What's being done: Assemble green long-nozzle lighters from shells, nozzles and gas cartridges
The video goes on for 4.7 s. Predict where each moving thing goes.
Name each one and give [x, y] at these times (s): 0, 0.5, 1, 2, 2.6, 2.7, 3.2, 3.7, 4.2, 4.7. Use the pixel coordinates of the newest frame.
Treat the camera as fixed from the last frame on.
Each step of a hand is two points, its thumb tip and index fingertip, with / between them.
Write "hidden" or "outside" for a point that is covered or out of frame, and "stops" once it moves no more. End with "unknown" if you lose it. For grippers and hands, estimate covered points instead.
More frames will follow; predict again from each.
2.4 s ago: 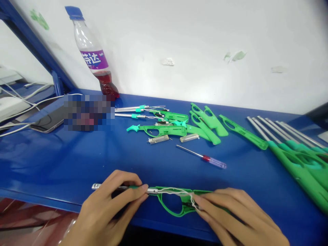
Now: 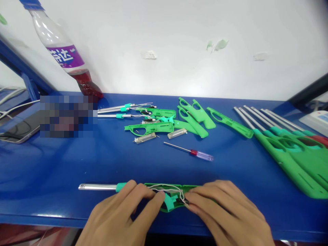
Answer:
teal plastic trigger: [170, 201] [166, 197] [171, 197] [171, 196] [170, 196] [170, 197] [170, 197] [169, 193] [169, 192] [168, 191]
left hand: [136, 208]/[161, 197] [133, 202]/[159, 194] [139, 201]/[162, 193] [140, 196]/[158, 191] [146, 193]/[158, 191] [147, 195]/[159, 192] [144, 197]/[159, 192] [140, 195]/[158, 187] [141, 191]/[160, 184] [158, 196]/[162, 184]
right hand: [195, 204]/[188, 202] [193, 202]/[186, 200] [192, 202]/[184, 200] [194, 202]/[185, 200] [189, 191]/[179, 188] [190, 187]/[179, 193] [187, 183]/[182, 186] [197, 202]/[186, 199] [194, 201]/[185, 199] [194, 200]/[185, 198]

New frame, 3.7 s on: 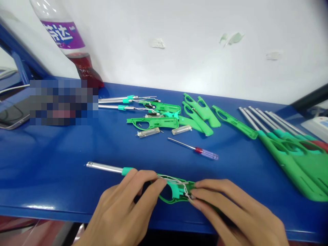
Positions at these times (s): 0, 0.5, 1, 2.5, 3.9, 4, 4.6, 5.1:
open green lighter shell with metal nozzle: [169, 188] [168, 187] [168, 187] [167, 187] [166, 188] [165, 190] [168, 193] [170, 196]
left hand: [143, 190]/[162, 183] [144, 186]/[163, 180] [162, 193]/[166, 180] [158, 192]/[167, 180] [146, 189]/[166, 184] [143, 189]/[166, 186] [147, 185]/[178, 170] [154, 191]/[176, 170]
right hand: [203, 200]/[191, 196] [199, 200]/[189, 196] [200, 198]/[190, 196] [195, 198]/[183, 193] [186, 198]/[183, 181] [186, 197]/[183, 184] [188, 198]/[182, 184] [189, 197]/[180, 184]

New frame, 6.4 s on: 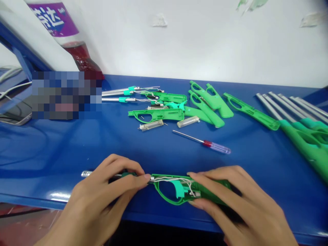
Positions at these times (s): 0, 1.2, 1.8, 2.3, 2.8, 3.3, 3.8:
left hand: [137, 178]/[150, 183] [150, 176]/[168, 172] [150, 179]/[169, 179] [152, 183]/[167, 183] [149, 187]/[168, 188] [168, 197]/[170, 194] [166, 198]/[169, 195]
right hand: [197, 197]/[191, 179] [194, 196]/[192, 187] [193, 195]/[193, 186] [199, 195]/[192, 189] [199, 190]/[191, 191] [197, 186]/[191, 187] [199, 190]/[191, 189]

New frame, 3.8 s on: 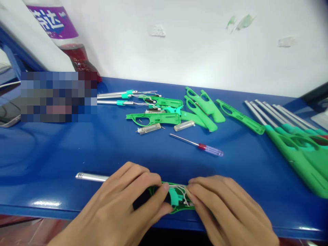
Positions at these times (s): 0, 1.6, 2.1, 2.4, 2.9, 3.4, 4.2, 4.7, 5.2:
clear gas cartridge: [184, 126] [184, 126] [184, 126] [184, 126] [184, 126] [186, 128] [204, 108] [212, 106] [210, 109]
clear gas cartridge: [149, 128] [149, 128] [149, 128] [149, 128] [149, 128] [148, 127] [148, 138] stops
empty green shell half: [153, 118] [153, 118] [153, 118] [153, 118] [153, 118] [153, 118] [155, 117] [118, 110] [97, 126]
right hand: [195, 191]/[187, 190] [193, 199]/[186, 201] [190, 206]/[181, 199] unknown

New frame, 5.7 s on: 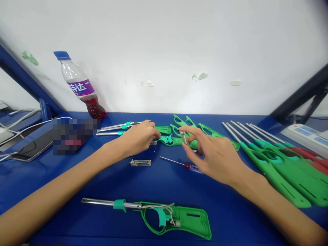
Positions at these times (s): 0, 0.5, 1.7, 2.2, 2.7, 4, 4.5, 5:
clear gas cartridge: [184, 138] [184, 140] [184, 140] [182, 146] [192, 149] [179, 156] [181, 163] [179, 167]
small metal valve lever: hidden hidden hidden hidden hidden [169, 159] [170, 162] [172, 166]
left hand: [157, 142]/[158, 134] [160, 137]/[160, 129] [163, 146]/[165, 148] [158, 148]/[161, 148] [155, 144]/[160, 143] [156, 166]/[163, 170] unknown
right hand: [186, 144]/[180, 129] [186, 145]/[179, 131] [181, 139]/[188, 134] [180, 140]/[185, 138] [178, 141]/[187, 148] [176, 144]/[172, 157] [176, 144]/[174, 164] [170, 157]/[171, 179]

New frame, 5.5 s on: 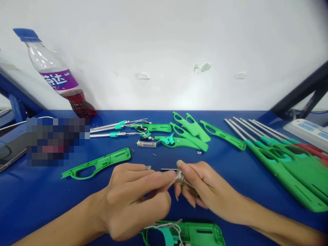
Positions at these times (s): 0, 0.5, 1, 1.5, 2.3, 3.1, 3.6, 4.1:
open green lighter shell with metal nozzle: [162, 232] [162, 232] [162, 232] [178, 233] [171, 190] [174, 192] stops
clear gas cartridge: [186, 181] [186, 185] [185, 185] [202, 163] [194, 166] [195, 176] stops
small metal valve lever: [177, 176] [177, 180] [175, 181] [189, 156] [186, 166] [181, 181] stops
left hand: [159, 185]/[160, 201] [158, 190]/[154, 205] unknown
right hand: [176, 166]/[173, 200] [176, 169]/[177, 205] [173, 170]/[178, 205] [190, 143]/[192, 177] [186, 149]/[188, 179] [175, 169]/[200, 181] [178, 167]/[202, 182] [178, 167]/[201, 182]

